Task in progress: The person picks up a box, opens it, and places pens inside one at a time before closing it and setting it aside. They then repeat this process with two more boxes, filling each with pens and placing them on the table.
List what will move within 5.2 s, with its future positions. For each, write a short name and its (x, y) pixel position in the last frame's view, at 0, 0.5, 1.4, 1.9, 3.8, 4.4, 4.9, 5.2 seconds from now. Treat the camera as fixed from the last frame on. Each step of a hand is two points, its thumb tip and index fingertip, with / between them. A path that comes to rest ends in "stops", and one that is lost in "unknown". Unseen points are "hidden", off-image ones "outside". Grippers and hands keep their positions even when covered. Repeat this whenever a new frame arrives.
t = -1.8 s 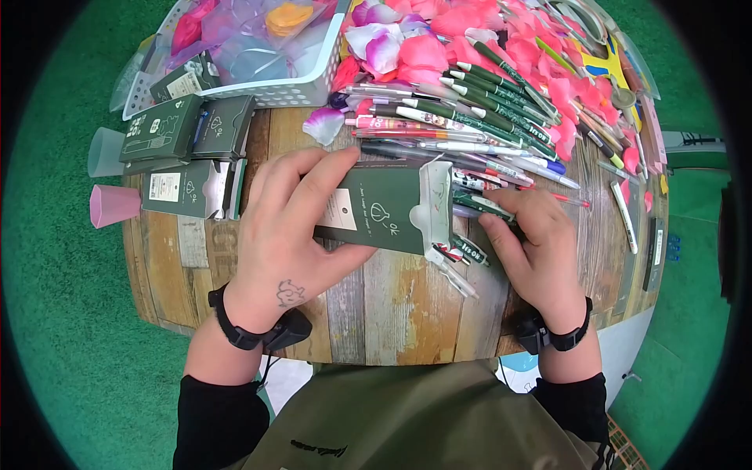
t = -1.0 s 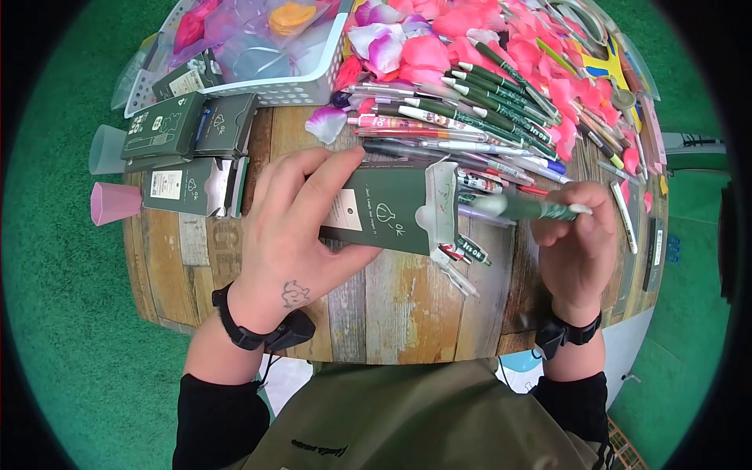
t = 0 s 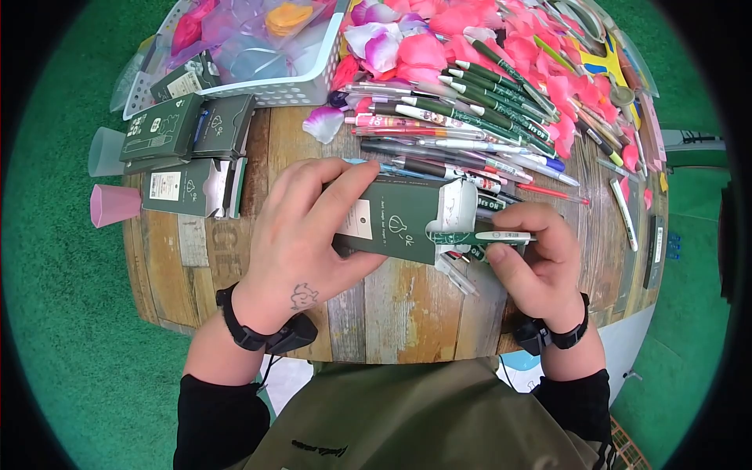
dark green pen box: (394, 219) (396, 223) (398, 226) hidden hidden (385, 210) (375, 205) (376, 202)
green retractable pen: (458, 237) (448, 237) (446, 249) (450, 258) hidden hidden hidden hidden
black capped pen: (499, 196) (499, 196) (499, 196) (499, 196) (499, 196) (499, 196) (499, 196) (514, 204)
right hand: (493, 248)/(497, 221) (490, 251)/(489, 223) (469, 261)/(464, 248) (460, 267)/(457, 253) (459, 268)/(456, 255) (531, 194)/(530, 186) (521, 219)/(526, 197) (523, 220)/(530, 203)

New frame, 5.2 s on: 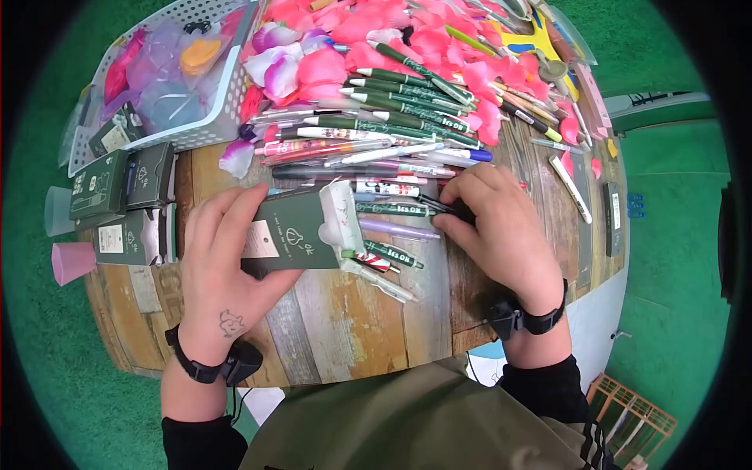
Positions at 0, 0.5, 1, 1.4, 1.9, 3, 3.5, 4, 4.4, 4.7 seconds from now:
dark green pen box: (289, 229) (293, 233) (300, 238) (305, 247) (296, 234) (284, 230) (281, 225) (288, 228) (293, 232) (300, 236)
black capped pen: (437, 204) (439, 190) (413, 247) (369, 239) (346, 237) (325, 233) (322, 226) hidden hidden hidden
green retractable pen: (385, 251) (385, 251) (385, 251) (385, 251) (385, 251) (392, 248) (411, 204) (435, 196) (439, 193) (425, 199)
left hand: (289, 258)/(265, 186) (292, 260)/(264, 190) (289, 266)/(264, 197) (297, 271)/(275, 203) (288, 265)/(257, 191) (287, 258)/(255, 182) (289, 255)/(255, 182) (289, 258)/(259, 185) (285, 262)/(261, 186) (294, 264)/(269, 192)
right hand: (449, 219)/(454, 200) (459, 204)/(444, 194) (429, 261)/(421, 244) (393, 259)/(369, 230) (401, 256)/(399, 240) (421, 260)/(425, 239) (438, 208)/(441, 196) (502, 183)/(489, 155) (497, 186)/(490, 153) (478, 197)/(475, 163)

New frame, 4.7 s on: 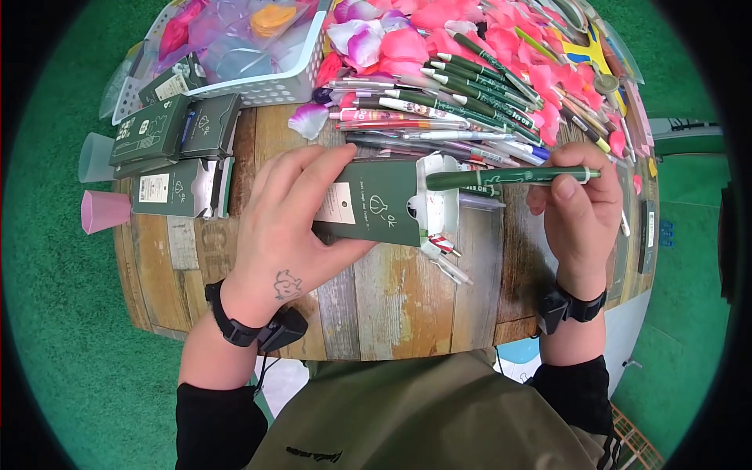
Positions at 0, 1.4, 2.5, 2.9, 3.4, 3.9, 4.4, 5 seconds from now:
green retractable pen: (508, 177) (429, 213) (428, 213) (428, 214) (429, 215) (425, 205) (420, 198) (414, 193)
lavender pen: (469, 202) (469, 202) (468, 205) (468, 215) (469, 218) (506, 187) (509, 170) (483, 226)
right hand: (553, 184)/(550, 153) (486, 203)/(490, 184) (489, 214)/(499, 202) (487, 226)/(494, 213) (483, 230)/(488, 213) (556, 166)/(554, 164) (597, 185)/(590, 166) (492, 314)/(511, 285)

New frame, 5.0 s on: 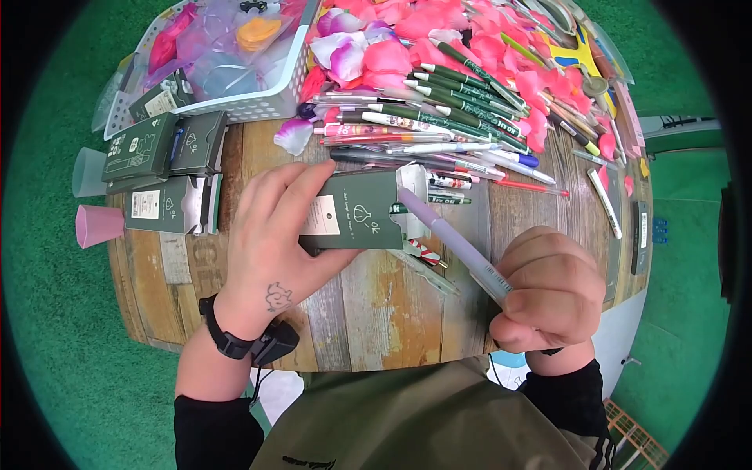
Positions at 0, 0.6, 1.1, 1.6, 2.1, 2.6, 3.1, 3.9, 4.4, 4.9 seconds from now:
dark green pen box: (356, 209) (375, 249) (382, 256) (383, 255) (384, 255) (383, 252) (382, 249) stops
lavender pen: (458, 247) (439, 244) hidden hidden hidden hidden hidden hidden hidden hidden
red and clear pen: (511, 182) (511, 182) (511, 182) (511, 182) (511, 182) (506, 183) (494, 183) (454, 254) (451, 239) (440, 236)
left hand: (340, 242)/(329, 165) (357, 266)/(357, 193) (360, 269)/(368, 201) unknown
right hand: (473, 329)/(491, 301) (451, 263)/(448, 235) (439, 263)/(446, 249) (438, 254)/(448, 240) (503, 192)/(505, 180) (521, 186)/(520, 173) (511, 193)/(510, 182) (465, 258)/(448, 240) (462, 249)/(445, 231) (445, 250)/(456, 240)

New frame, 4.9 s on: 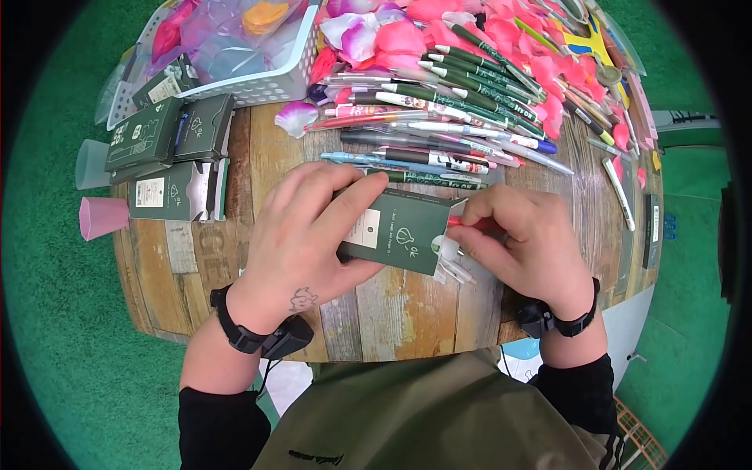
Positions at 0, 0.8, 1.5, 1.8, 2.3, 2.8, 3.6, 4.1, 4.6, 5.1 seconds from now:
dark green pen box: (397, 230) (396, 228) (397, 226) (397, 228) (372, 197) (383, 262) (391, 276) (409, 287) (400, 278) (384, 277)
red and clear pen: (458, 221) (456, 217) (454, 213) (475, 238) (482, 191) (518, 280) (405, 264) (407, 265) stops
green retractable pen: (423, 179) (423, 179) (423, 179) (423, 179) (423, 179) (423, 179) (423, 179) (423, 179) (427, 186) (452, 179)
left hand: (367, 250)/(378, 181) (366, 249)/(379, 181) (370, 250)/(379, 180) (367, 253)/(378, 180) (362, 231)/(344, 147) (382, 276)/(381, 192) (385, 286)/(390, 207) (387, 294)/(402, 226) (386, 283)/(391, 208) (385, 285)/(382, 200)
right hand: (463, 236)/(475, 226) (460, 232)/(456, 219) (480, 223)/(467, 209) (496, 219)/(489, 199) (498, 222)/(493, 185) (500, 300)/(489, 257) (511, 262)/(515, 250) (521, 181)/(516, 169) (484, 208)/(489, 195) (500, 189)/(502, 173)

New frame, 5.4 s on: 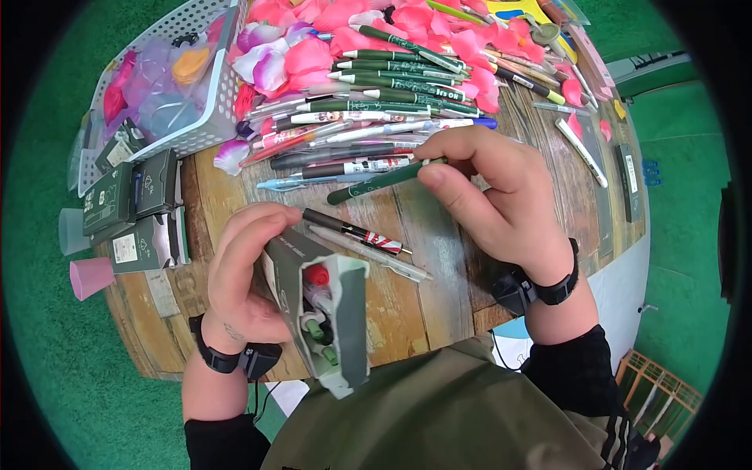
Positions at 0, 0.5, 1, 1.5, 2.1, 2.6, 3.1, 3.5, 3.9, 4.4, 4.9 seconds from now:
dark green pen box: (309, 300) (316, 283) (316, 246) (320, 244) (334, 247) (346, 254) (335, 234) (329, 231) stops
lavender pen: (320, 298) (333, 274) hidden hidden hidden hidden hidden hidden hidden hidden hidden
red and clear pen: (316, 275) (333, 252) (342, 214) hidden hidden hidden hidden hidden hidden hidden hidden
green retractable pen: (382, 181) (440, 158) (462, 195) (449, 201) (455, 205) (422, 201) (455, 170) (454, 175) (417, 183) (398, 208) (381, 203)
left hand: (324, 301)/(285, 217) (328, 306)/(290, 204) (322, 276)/(285, 191) (316, 271)/(290, 191) (333, 275)/(310, 198) (328, 281)/(323, 213) (322, 272)/(302, 194) (321, 270)/(293, 189) (332, 272)/(292, 190) stops
right hand: (422, 177)/(423, 159) (564, 159)/(538, 119) (608, 166)/(572, 131) (560, 189)/(544, 153) (523, 191)/(526, 159) (409, 211)/(411, 183) (478, 167)/(475, 139) (488, 178)/(485, 143) (436, 200)/(430, 165) (409, 225)/(396, 200) (437, 207)/(419, 181)

